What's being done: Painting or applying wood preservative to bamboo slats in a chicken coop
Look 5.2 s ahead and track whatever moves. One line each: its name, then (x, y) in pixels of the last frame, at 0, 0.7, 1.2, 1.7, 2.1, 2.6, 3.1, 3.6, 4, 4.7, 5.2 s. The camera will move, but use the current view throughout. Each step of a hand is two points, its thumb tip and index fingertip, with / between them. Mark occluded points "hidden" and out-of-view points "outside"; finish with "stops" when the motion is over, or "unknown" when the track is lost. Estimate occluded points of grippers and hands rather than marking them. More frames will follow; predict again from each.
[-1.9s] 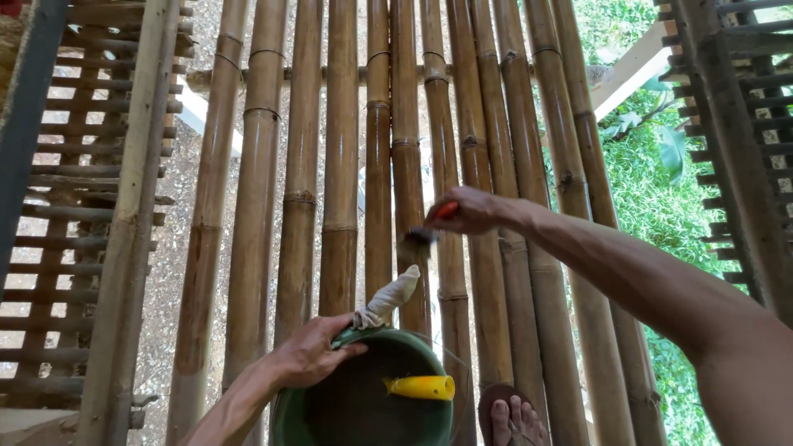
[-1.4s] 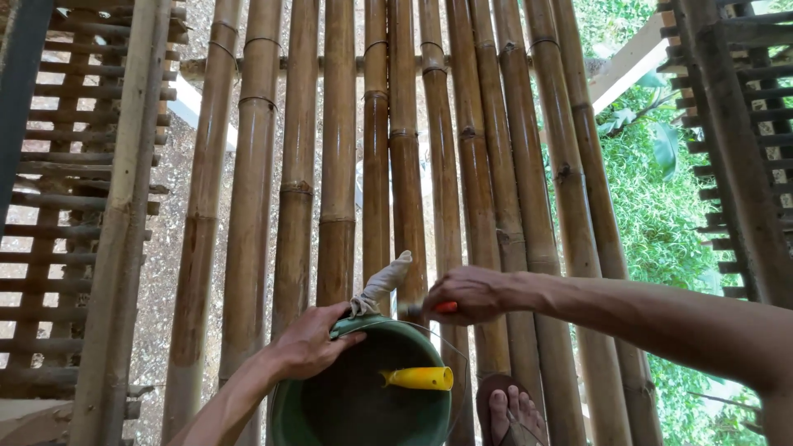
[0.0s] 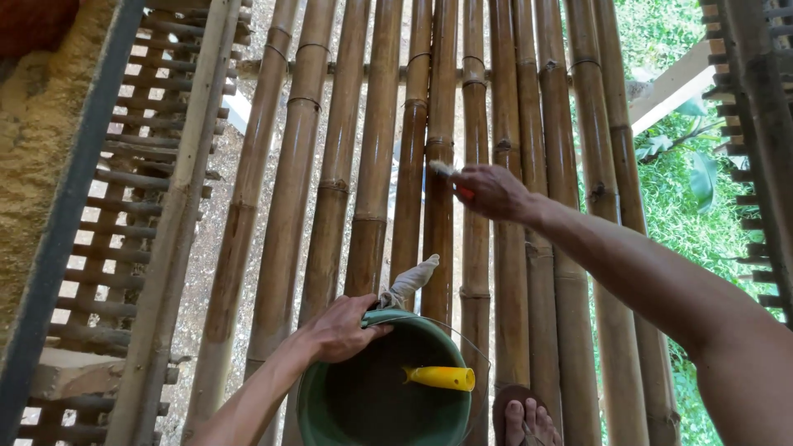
green bucket with yellow handle grip: (384, 383) (384, 399) (383, 401) (381, 401) (382, 385) (387, 355) (388, 350) (388, 353) (388, 351) (386, 353) (386, 358)
paintbrush with orange handle: (454, 181) (433, 360) (402, 369) (453, 368) (509, 216) (461, 166) (463, 275) (457, 176) (474, 307) (463, 296) (475, 177)
left hand: (390, 329)/(380, 328) (381, 335)/(369, 324) (382, 333)/(369, 316) (382, 327)/(364, 320) (386, 327)/(379, 317) (395, 306)/(387, 297) stops
right hand: (457, 185)/(452, 190) (437, 371)/(437, 376) (404, 388)/(406, 381) (462, 383)/(452, 381) (520, 201)/(511, 213) (463, 163)/(458, 167) (465, 282)/(462, 288) (457, 183)/(451, 183) (473, 320)/(463, 321) (472, 309)/(464, 306) (477, 192)/(469, 187)

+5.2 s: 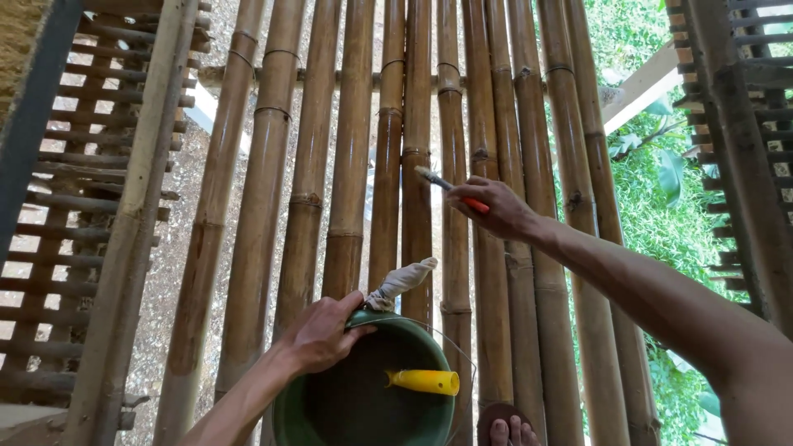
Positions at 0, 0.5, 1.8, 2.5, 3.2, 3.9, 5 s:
green bucket with yellow handle grip: (363, 385) (363, 396) (399, 428) (417, 435) (420, 432) (423, 431) (428, 428)
paintbrush with orange handle: (452, 190) (455, 295) (538, 363) outside (505, 442) (497, 409) (499, 396)
left hand: (373, 329)/(365, 320) (373, 331)/(360, 318) (383, 350)/(382, 340) (403, 361)/(404, 352) (426, 353)/(412, 340) (421, 353)/(414, 343) (419, 355)/(417, 341)
right hand: (455, 206)/(446, 200) (449, 303)/(441, 299) (544, 395)/(531, 380) outside outside (506, 428)/(487, 411) (511, 437)/(525, 444)

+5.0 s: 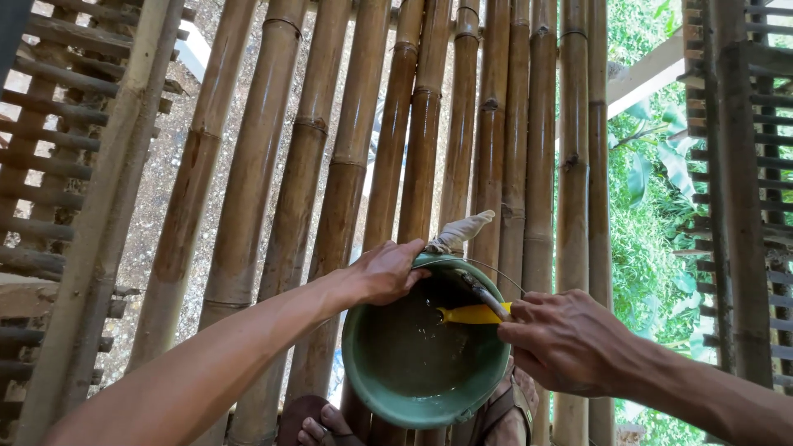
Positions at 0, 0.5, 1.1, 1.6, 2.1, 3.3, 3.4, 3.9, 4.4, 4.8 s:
green bucket with yellow handle grip: (426, 342) (425, 341) (425, 314) (426, 312) (426, 310) (424, 317) stops
paintbrush with orange handle: (501, 311) (577, 206) (481, 178) (450, 204) (457, 139) (488, 185) (493, 145) (491, 258) (489, 151) (477, 218)
left hand: (423, 277)/(422, 264) (419, 276)/(421, 270) (412, 279)/(409, 277) (410, 277)/(410, 273) (410, 280)/(408, 272) (411, 277)/(410, 271) (409, 279)/(408, 272) (411, 278)/(410, 270) (408, 280)/(407, 271) (409, 279)/(404, 273)
right hand: (510, 345)/(520, 353) (597, 216)/(575, 216) (477, 178)/(475, 186) (442, 212)/(452, 225) (458, 142)/(449, 145) (486, 184)/(484, 191) (492, 145)/(483, 151) (493, 267)/(484, 272) (493, 153)/(487, 161) (470, 222)/(468, 229)

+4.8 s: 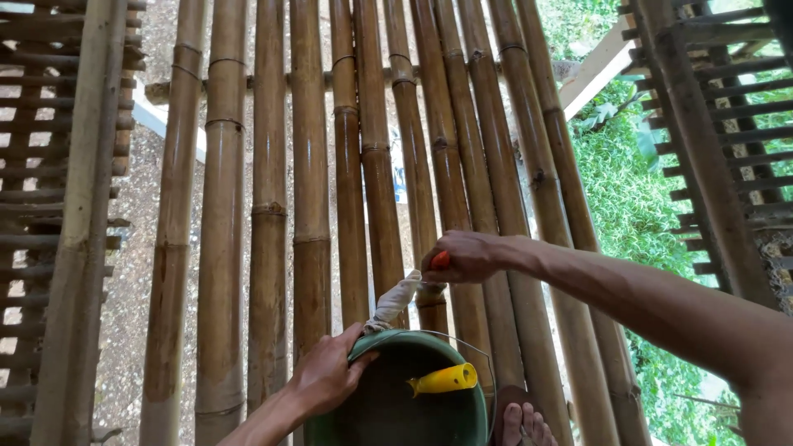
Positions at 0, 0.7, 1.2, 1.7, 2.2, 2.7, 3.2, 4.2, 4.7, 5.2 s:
green bucket with yellow handle grip: (396, 396) (395, 387) (399, 401) (420, 425) (444, 436) (440, 441) (439, 445) (439, 440) (438, 441) (445, 440)
paintbrush with orange handle: (435, 273) (401, 219) (476, 315) (524, 350) (557, 370) (571, 333) (474, 429) (497, 423) (507, 408) (551, 272)
left hand: (376, 356)/(370, 350) (374, 355)/(368, 348) (380, 354)/(377, 350) (403, 354)/(396, 354) (434, 365)/(420, 357) (433, 368)/(417, 351) (424, 373)/(412, 353) (426, 362)/(411, 349) (421, 365)/(412, 346) (421, 386)/(421, 385)
right hand: (427, 280)/(430, 285) (410, 232)/(404, 233) (470, 322)/(465, 329) (519, 352)/(509, 355) (552, 368)/(538, 369) (568, 360)/(553, 339) outside/(483, 445) outside (517, 433)/(497, 416) (559, 279)/(545, 269)

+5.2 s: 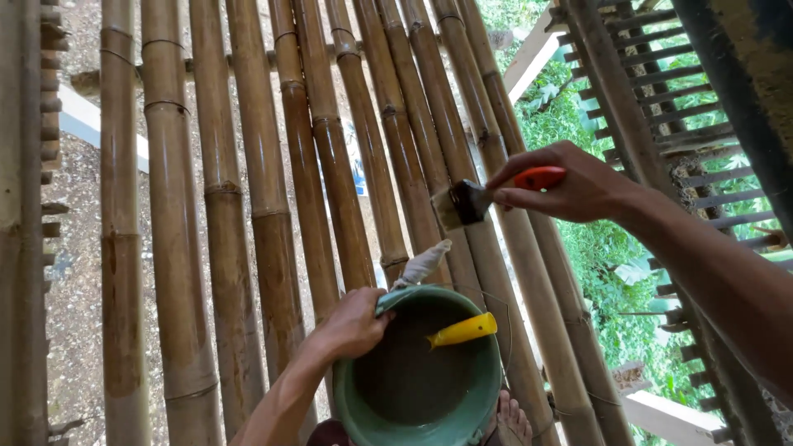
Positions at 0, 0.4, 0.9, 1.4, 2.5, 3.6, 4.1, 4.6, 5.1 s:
green bucket with yellow handle grip: (416, 369) (427, 375) (425, 369) (424, 370) (436, 360) (440, 369) (439, 359) (438, 357) (423, 395)
paintbrush with orange handle: (493, 195) (443, 251) (399, 172) (407, 205) (434, 165) (432, 199) (416, 124) (445, 237) (515, 336)
left hand: (389, 324)/(390, 325) (398, 344)/(399, 344) (400, 349)/(395, 336) (398, 348)/(393, 335) (397, 344)/(395, 331) (403, 343)/(398, 328) (400, 347)/(401, 329) (412, 332)/(412, 315) (405, 335)/(406, 330)
right hand: (500, 198)/(488, 194) (447, 257)/(441, 263) (405, 178)/(405, 175) (405, 203)/(399, 212) (436, 184)/(430, 178) (434, 210)/(435, 221) (408, 134)/(404, 138) (454, 250)/(447, 256) (533, 355)/(516, 344)

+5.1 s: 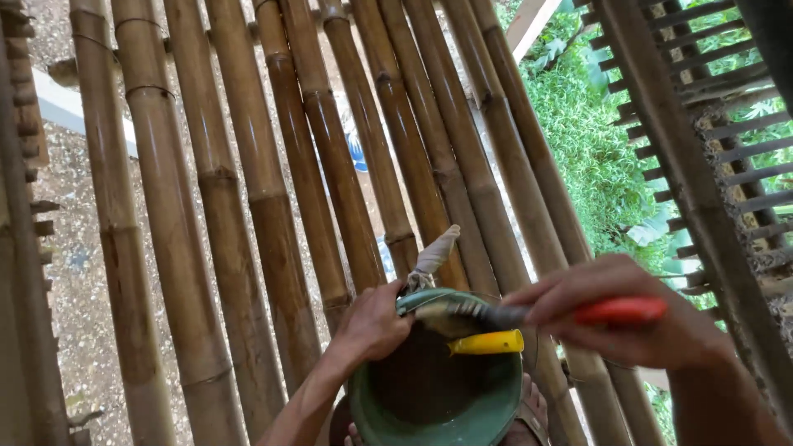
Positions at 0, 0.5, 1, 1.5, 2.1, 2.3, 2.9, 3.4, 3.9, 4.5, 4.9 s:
green bucket with yellow handle grip: (435, 373) (433, 380) (436, 372) (430, 335) (434, 298) (432, 300) (428, 306) (427, 310) stops
paintbrush with orange handle: (527, 315) (469, 332) (504, 322) (575, 222) (455, 131) (477, 185) (471, 136) (515, 237) (495, 190) (490, 150) (516, 212)
left hand: (413, 314)/(414, 308) (417, 318)/(409, 292) (415, 315)/(413, 308) (417, 290)/(417, 272) (421, 264)/(422, 247) (419, 264)/(421, 250) (418, 263)/(415, 252) (416, 263)/(421, 252) (420, 264)/(420, 249) (419, 264)/(417, 245) (416, 264)/(420, 250)
right hand: (547, 333)/(529, 323) (472, 351)/(456, 348) (510, 341)/(492, 329) (587, 236)/(579, 222) (453, 142)/(450, 145) (484, 198)/(476, 200) (469, 144)/(463, 142) (520, 246)/(510, 249) (501, 203)/(478, 193) (495, 149)/(483, 156) (519, 222)/(509, 224)

